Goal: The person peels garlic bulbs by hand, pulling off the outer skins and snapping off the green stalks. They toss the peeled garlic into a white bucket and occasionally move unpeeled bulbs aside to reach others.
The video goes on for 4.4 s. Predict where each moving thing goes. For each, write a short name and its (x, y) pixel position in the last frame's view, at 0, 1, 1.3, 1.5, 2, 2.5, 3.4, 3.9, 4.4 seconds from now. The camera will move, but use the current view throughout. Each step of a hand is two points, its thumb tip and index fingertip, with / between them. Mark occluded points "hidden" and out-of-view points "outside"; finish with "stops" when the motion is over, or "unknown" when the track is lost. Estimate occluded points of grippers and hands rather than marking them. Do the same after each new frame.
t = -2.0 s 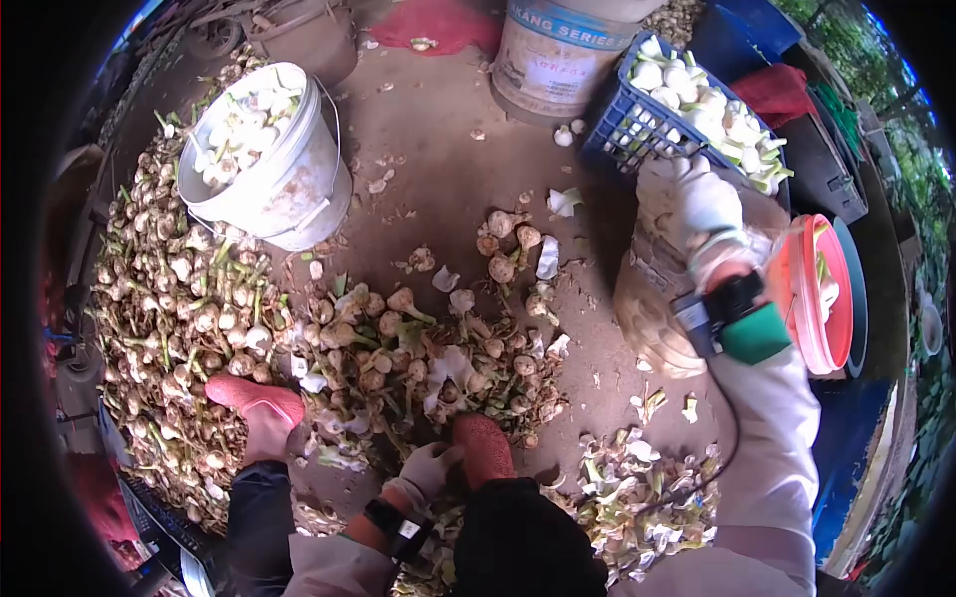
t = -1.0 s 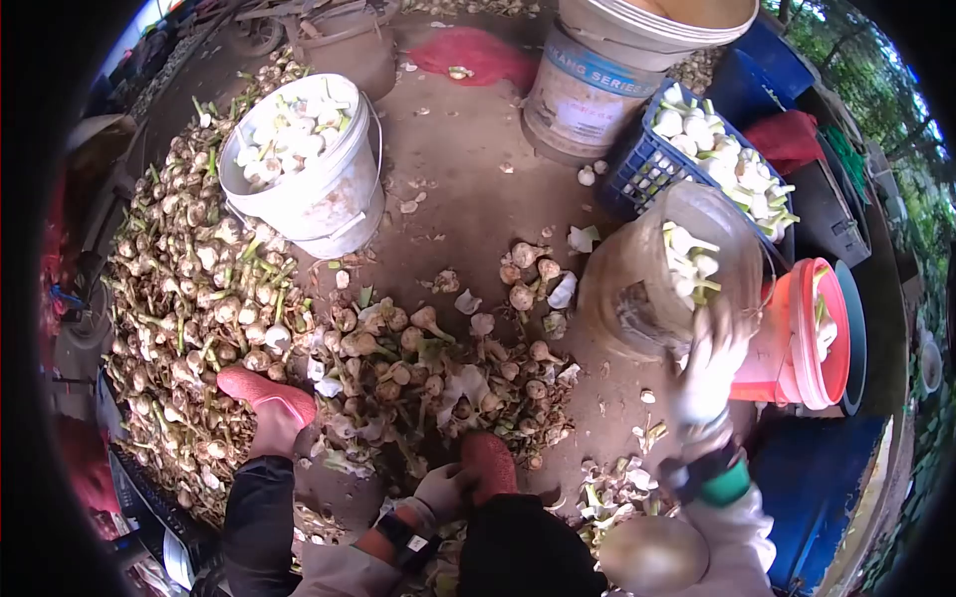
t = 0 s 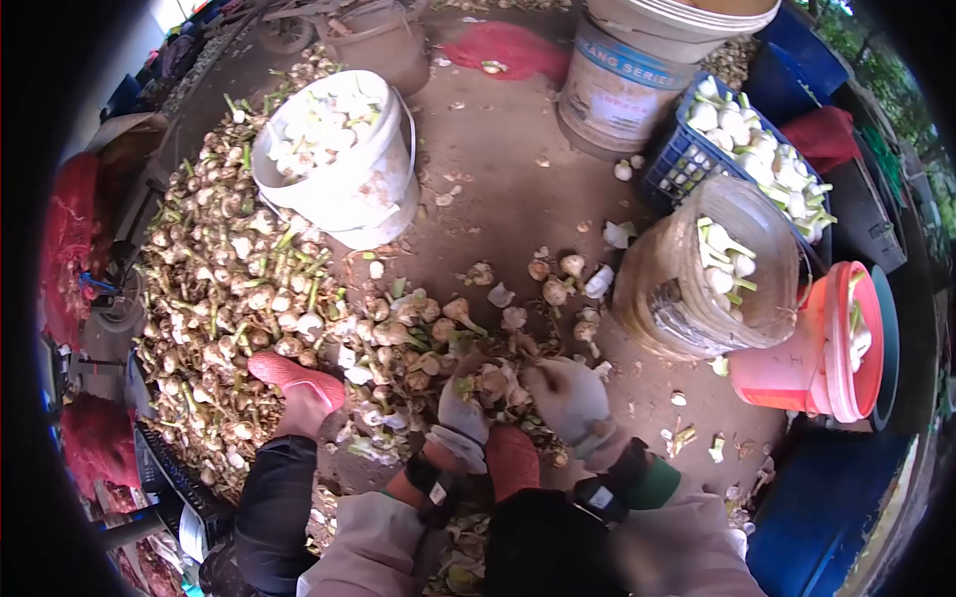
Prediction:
garlic bulb with stalk: (500, 382) (482, 301) (486, 345) (500, 339) (481, 337) (507, 350) hidden hidden hidden
garlic bulb with stalk: (554, 291) (554, 291) (554, 291) (554, 291) (554, 291) (554, 291) (456, 375) (434, 369) (496, 351)
left hand: (459, 364)/(482, 357) (445, 313)/(447, 306) (469, 340)/(471, 343) (487, 358)/(494, 360) (459, 331)/(486, 328) (397, 304)/(416, 301) (455, 359)/(467, 351) (419, 342)/(435, 337) (486, 375)/(495, 371)
right hand: (528, 375)/(535, 383) (481, 316)/(495, 285) (493, 367)/(488, 341) (520, 311)/(503, 312) (511, 331)/(495, 321) (546, 350)/(530, 351) (478, 376)/(477, 361) (478, 378)/(487, 352) (496, 347)/(496, 329)

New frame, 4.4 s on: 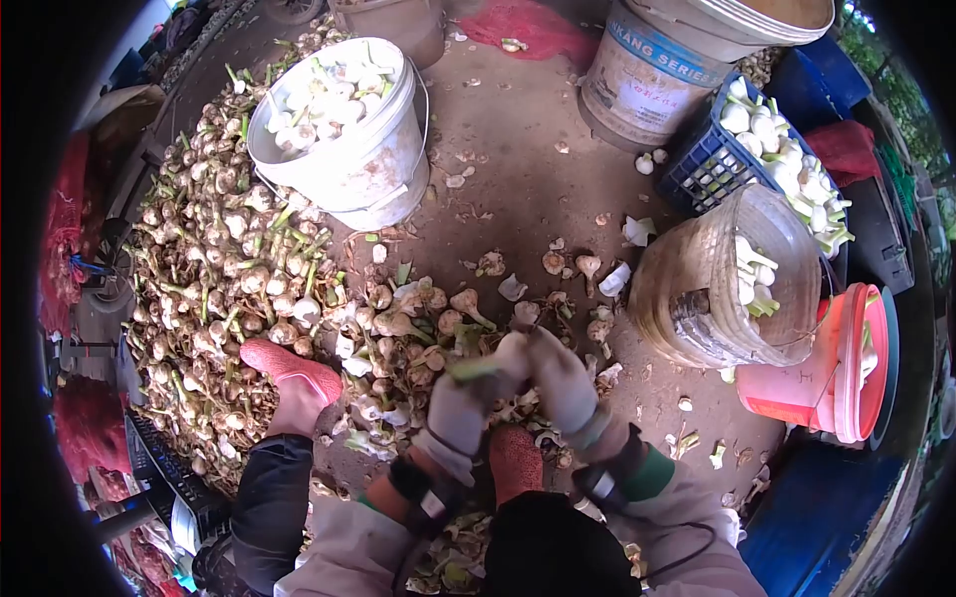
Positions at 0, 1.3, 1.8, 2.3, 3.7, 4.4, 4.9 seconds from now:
garlic bulb with stalk: (512, 355) (827, 260) hidden hidden hidden hidden hidden
garlic bulb with stalk: (589, 264) (589, 264) (478, 371) (462, 370) (498, 366) (452, 364) (508, 350)
left hand: (502, 383)/(510, 378) (561, 438)/(551, 400) (461, 364)/(473, 348) (441, 348)/(462, 340) (496, 380)/(489, 346) (443, 383)/(429, 354) (497, 374)/(496, 355)
right hand: (515, 355)/(515, 333) (640, 240)/(649, 210) (491, 366)/(489, 354) (489, 389)/(498, 361) (521, 372)/(519, 353) (470, 378)/(475, 368) (523, 366)/(530, 358)

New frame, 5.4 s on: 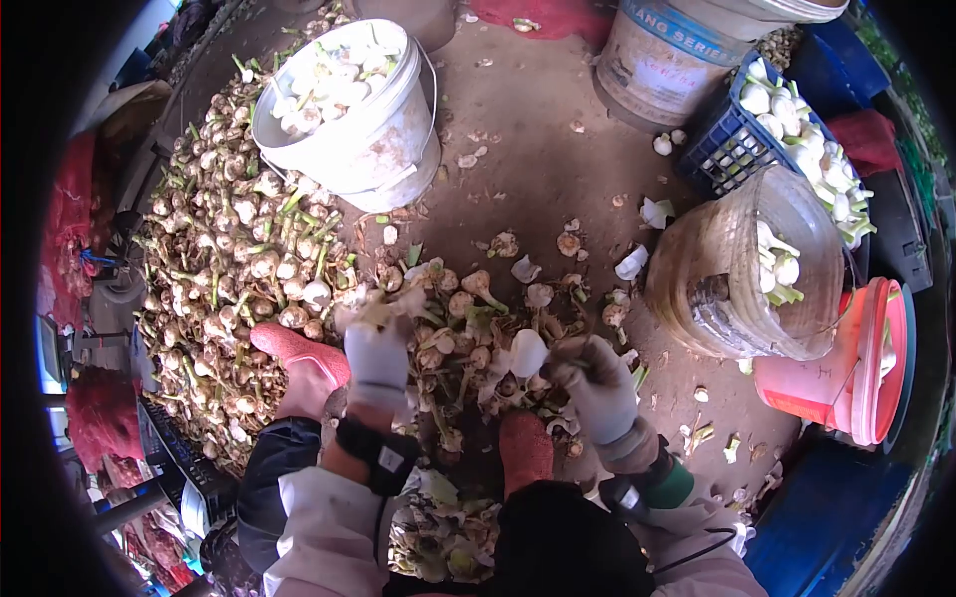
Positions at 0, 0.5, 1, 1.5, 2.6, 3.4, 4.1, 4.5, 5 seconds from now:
garlic bulb with stalk: (527, 352) (419, 255) hidden hidden hidden hidden hidden hidden hidden
garlic bulb with stalk: (476, 284) (480, 285) (483, 286) (479, 361) (502, 338) (522, 351) (479, 350) (468, 376) (455, 373)
left hand: (433, 322)/(441, 321) (492, 437)/(492, 431) (428, 400)/(435, 397) (468, 335)/(490, 330) (493, 361)/(505, 367) (460, 364)/(460, 345) (447, 361)/(458, 345) (438, 374)/(437, 369) (449, 387)/(468, 395)
right hand: (555, 366)/(552, 356) (453, 265)/(453, 247) (482, 302)/(480, 280) (500, 341)/(517, 344) (522, 330)/(514, 332) (538, 335)/(526, 322) (505, 361)/(506, 351) (504, 377)/(501, 360) (484, 356)/(478, 358)

